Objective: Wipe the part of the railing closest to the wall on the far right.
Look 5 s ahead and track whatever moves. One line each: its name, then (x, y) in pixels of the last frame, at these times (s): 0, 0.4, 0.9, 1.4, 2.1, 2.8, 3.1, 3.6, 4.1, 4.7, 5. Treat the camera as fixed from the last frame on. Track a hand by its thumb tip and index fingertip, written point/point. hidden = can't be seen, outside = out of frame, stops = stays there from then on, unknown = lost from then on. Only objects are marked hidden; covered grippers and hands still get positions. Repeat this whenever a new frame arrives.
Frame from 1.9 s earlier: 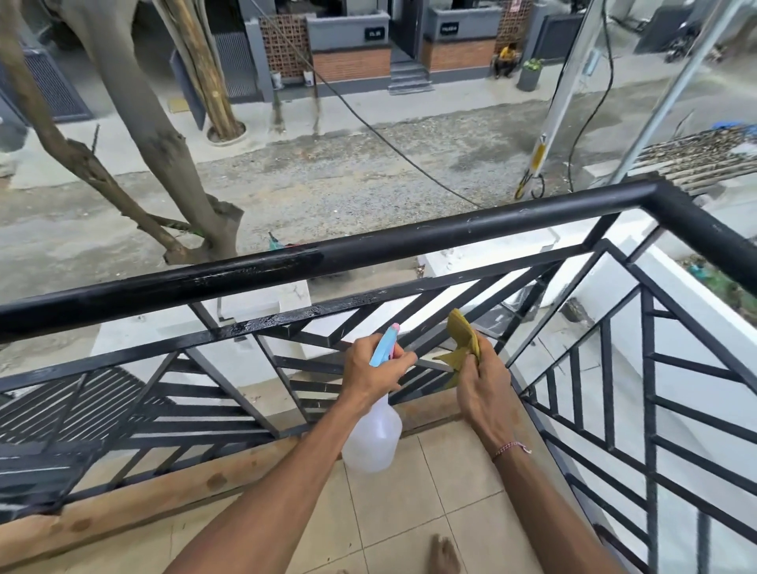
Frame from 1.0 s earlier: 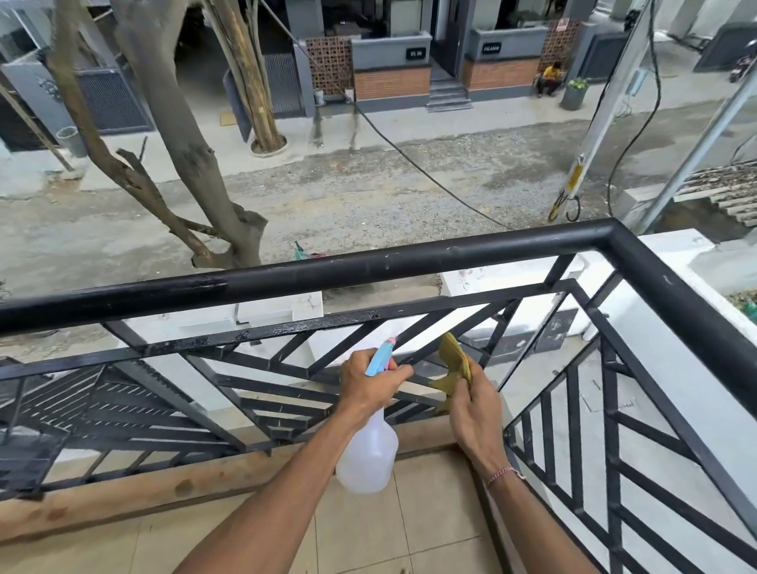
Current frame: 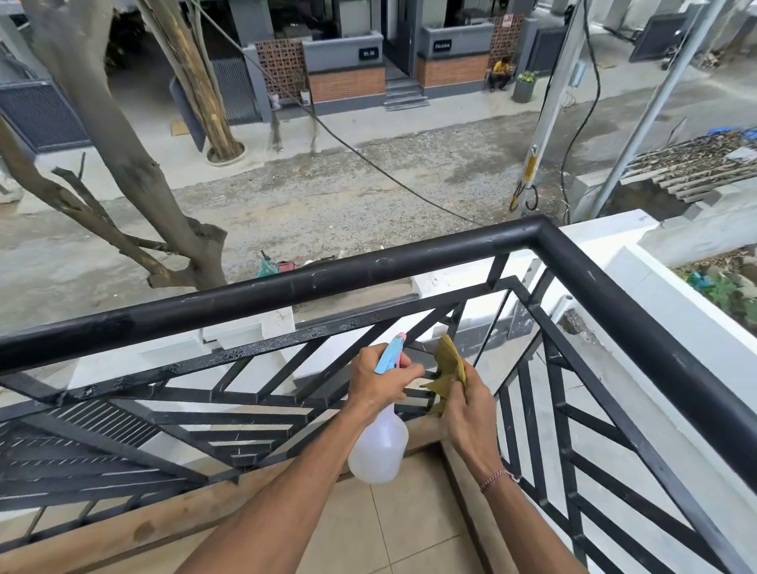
translucent spray bottle with blue and pink nozzle: (382, 426) (404, 415) (423, 408) (420, 402) (321, 428) (147, 500) (72, 532) (66, 536) (199, 475) (328, 443) (352, 424)
olive-yellow cleaning cloth: (447, 368) (466, 362) (483, 362) (484, 310) (404, 306) (220, 352) (141, 372) (105, 389) (277, 338) (460, 291) (472, 287)
left hand: (416, 369)/(408, 373) (441, 364)/(432, 363) (462, 356)/(452, 358) (455, 350)/(446, 349) (350, 365)/(344, 368) (164, 421)/(160, 433) (89, 437)/(98, 445) (85, 441)/(91, 453) (217, 394)/(218, 406) (344, 371)/(339, 382) (373, 359)/(367, 370)
right hand: (458, 381)/(449, 353) (477, 378)/(465, 356) (494, 378)/(482, 356) (487, 306)/(481, 307) (394, 336)/(402, 299) (204, 382)/(208, 342) (129, 398)/(134, 360) (108, 422)/(89, 389) (285, 369)/(263, 333) (465, 322)/(456, 285) (473, 321)/(474, 287)

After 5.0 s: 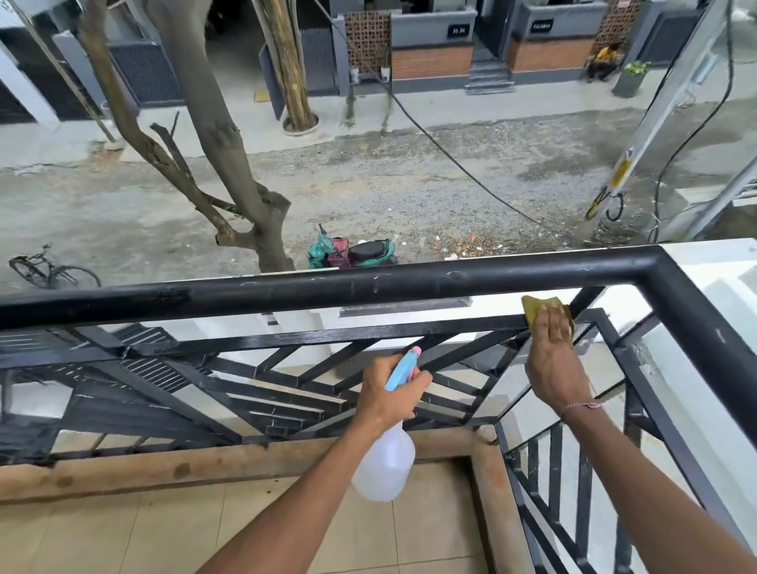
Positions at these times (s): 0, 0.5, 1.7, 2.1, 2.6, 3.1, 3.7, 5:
translucent spray bottle with blue and pink nozzle: (389, 440) (387, 425) (382, 427) (399, 444) (370, 445) (264, 437) (208, 438) (207, 444)
olive-yellow cleaning cloth: (546, 312) (480, 319) (432, 324) (525, 315) (461, 324) (398, 360) (359, 350) (324, 388)
left hand: (422, 375)/(414, 386) (419, 362)/(412, 373) (412, 364)/(406, 372) (437, 381)/(431, 391) (402, 375)/(395, 388) (271, 350)/(266, 368) (240, 356)/(216, 378) (256, 354)/(233, 380)
right hand: (540, 352)/(548, 313) (466, 359)/(466, 317) (419, 360)/(421, 315) (531, 359)/(515, 308) (453, 356)/(450, 322) (413, 355)/(396, 344) (375, 351)/(356, 341) (340, 389)/(320, 387)

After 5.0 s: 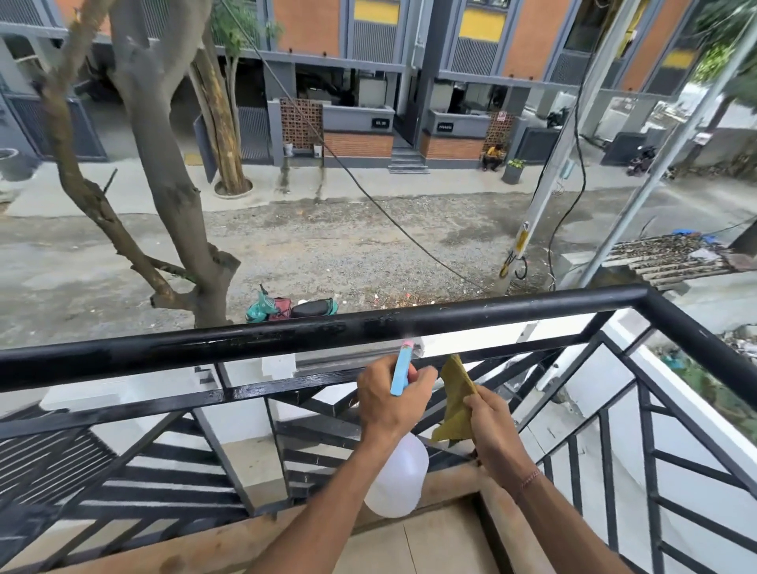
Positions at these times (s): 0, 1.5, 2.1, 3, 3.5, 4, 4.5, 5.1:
translucent spray bottle with blue and pink nozzle: (400, 450) (444, 428) (506, 416) (598, 394) (624, 382) (622, 375) (583, 377) (549, 387)
olive-yellow cleaning cloth: (457, 400) (508, 388) (560, 376) (660, 372) (696, 365) (697, 274) (594, 284) (545, 291)
left hand: (427, 368)/(415, 390) (481, 369)/(469, 380) (535, 363)/(528, 370) (620, 346)/(610, 353) (649, 340)/(645, 345) (640, 330)/(636, 337) (592, 327)/(593, 334) (557, 334)/(551, 343)
right hand: (472, 398)/(453, 399) (524, 387)/(515, 372) (566, 366)/(551, 367) (665, 362)/(648, 356) (701, 358)/(687, 353) (691, 298)/(698, 275) (595, 299)/(602, 272) (562, 286)/(556, 294)

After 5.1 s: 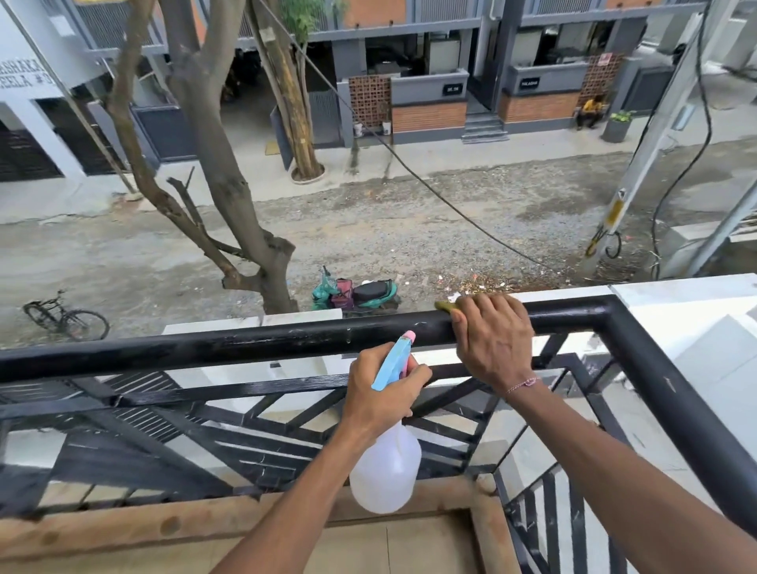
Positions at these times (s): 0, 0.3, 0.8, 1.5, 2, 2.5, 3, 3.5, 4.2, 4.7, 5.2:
translucent spray bottle with blue and pink nozzle: (388, 440) (308, 454) (186, 473) (39, 492) (106, 467) (239, 441) (330, 431) (314, 449) (239, 467) (268, 472) (281, 478)
olive-yellow cleaning cloth: (450, 308) (443, 331) (306, 343) (147, 358) (150, 344) (346, 324) (504, 313) (392, 321) (253, 332) (442, 320) (519, 341)
left hand: (422, 371)/(411, 382) (338, 383)/(330, 394) (217, 390)/(215, 402) (58, 408)/(59, 415) (122, 392)/(125, 401) (269, 367)/(266, 379) (361, 367)/(355, 378) (349, 381)/(342, 394) (263, 391)/(258, 405) (294, 400)/(294, 409) (307, 405)/(309, 412)
right hand: (464, 304)/(472, 310) (370, 313)/(385, 319) (223, 323)/(255, 339) (33, 359)/(88, 349) (162, 375)/(121, 351) (347, 343)/(360, 309) (508, 283)/(525, 315) (541, 282)/(558, 316) (242, 338)/(274, 329) (476, 347)/(450, 306) (517, 335)/(535, 329)

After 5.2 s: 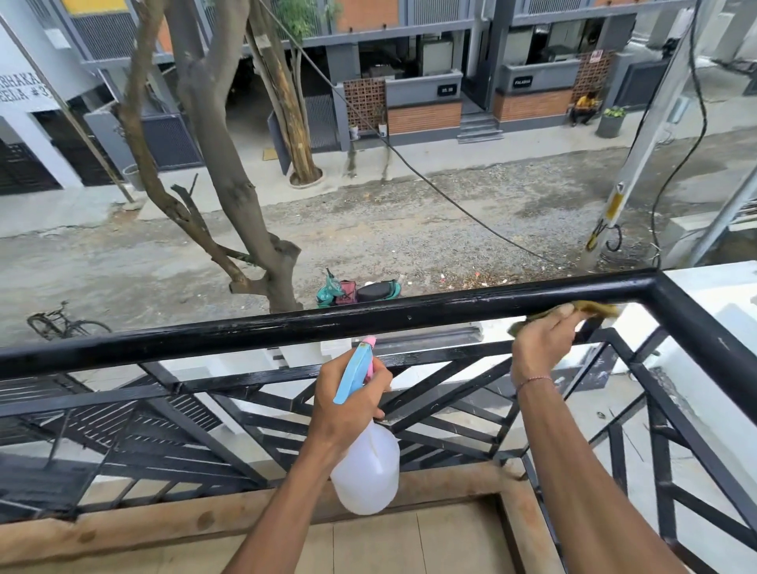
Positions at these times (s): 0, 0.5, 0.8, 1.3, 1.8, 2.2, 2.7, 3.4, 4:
translucent spray bottle with blue and pink nozzle: (365, 441) (296, 466) (229, 486) (140, 511) (191, 478) (311, 448) (409, 436) (400, 487) (311, 496)
olive-yellow cleaning cloth: (568, 314) (394, 347) (297, 364) (172, 375) (277, 364) (424, 341) (577, 324) (544, 342) (384, 363)
left hand: (384, 374)/(383, 382) (311, 393)/(313, 397) (248, 404)/(250, 412) (152, 430)/(147, 435) (205, 406)/(203, 414) (319, 379)/(322, 385) (428, 372)/(433, 379) (416, 427)/(426, 428) (321, 438)/(325, 437)
right hand: (568, 306)/(582, 302) (441, 327)/(399, 320) (321, 341)/(298, 334) (197, 353)/(165, 345) (297, 347)/(280, 336) (450, 330)/(430, 316) (584, 306)/(591, 295) (532, 374)/(547, 335) (367, 391)/(383, 352)

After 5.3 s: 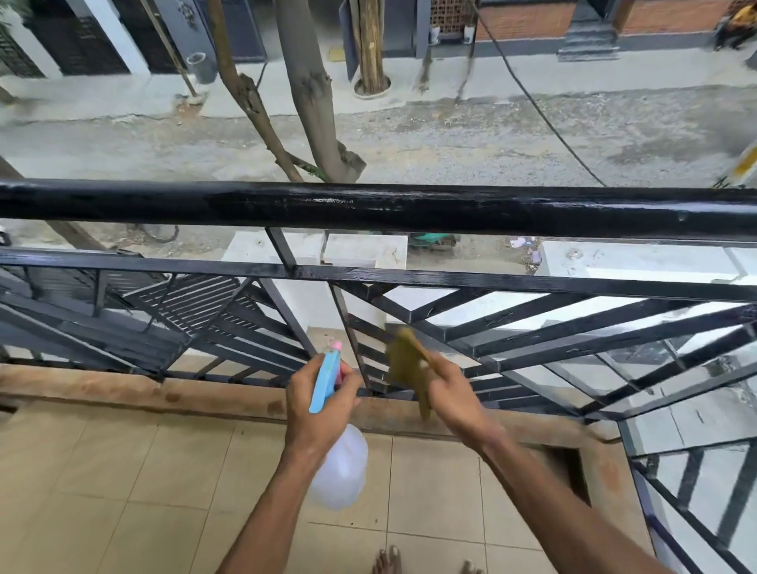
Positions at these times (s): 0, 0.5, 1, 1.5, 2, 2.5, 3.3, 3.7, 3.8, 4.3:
translucent spray bottle with blue and pink nozzle: (338, 441) (390, 428) (403, 440) (439, 444) (488, 445) (519, 444) (562, 451) (585, 455) (591, 456) (617, 458)
olive-yellow cleaning cloth: (409, 367) (457, 382) (476, 352) (529, 409) (563, 426) (598, 409) (658, 412) (688, 431) (692, 435) (710, 440)
left hand: (352, 372)/(352, 376) (403, 363)/(396, 368) (425, 371)/(417, 378) (462, 384)/(456, 384) (513, 391)/(508, 395) (545, 392)/(538, 395) (591, 406)/(584, 412) (629, 417)/(615, 419) (634, 418)/(619, 419) (656, 417)/(640, 420)
right hand: (421, 367)/(404, 348) (471, 375)/(454, 366) (480, 360)/(469, 350) (536, 413)/(522, 405) (570, 431)/(561, 415) (605, 417)/(597, 397) (670, 418)/(661, 398) (698, 438)/(693, 415) (705, 442)/(698, 418) (720, 447)/(712, 424)

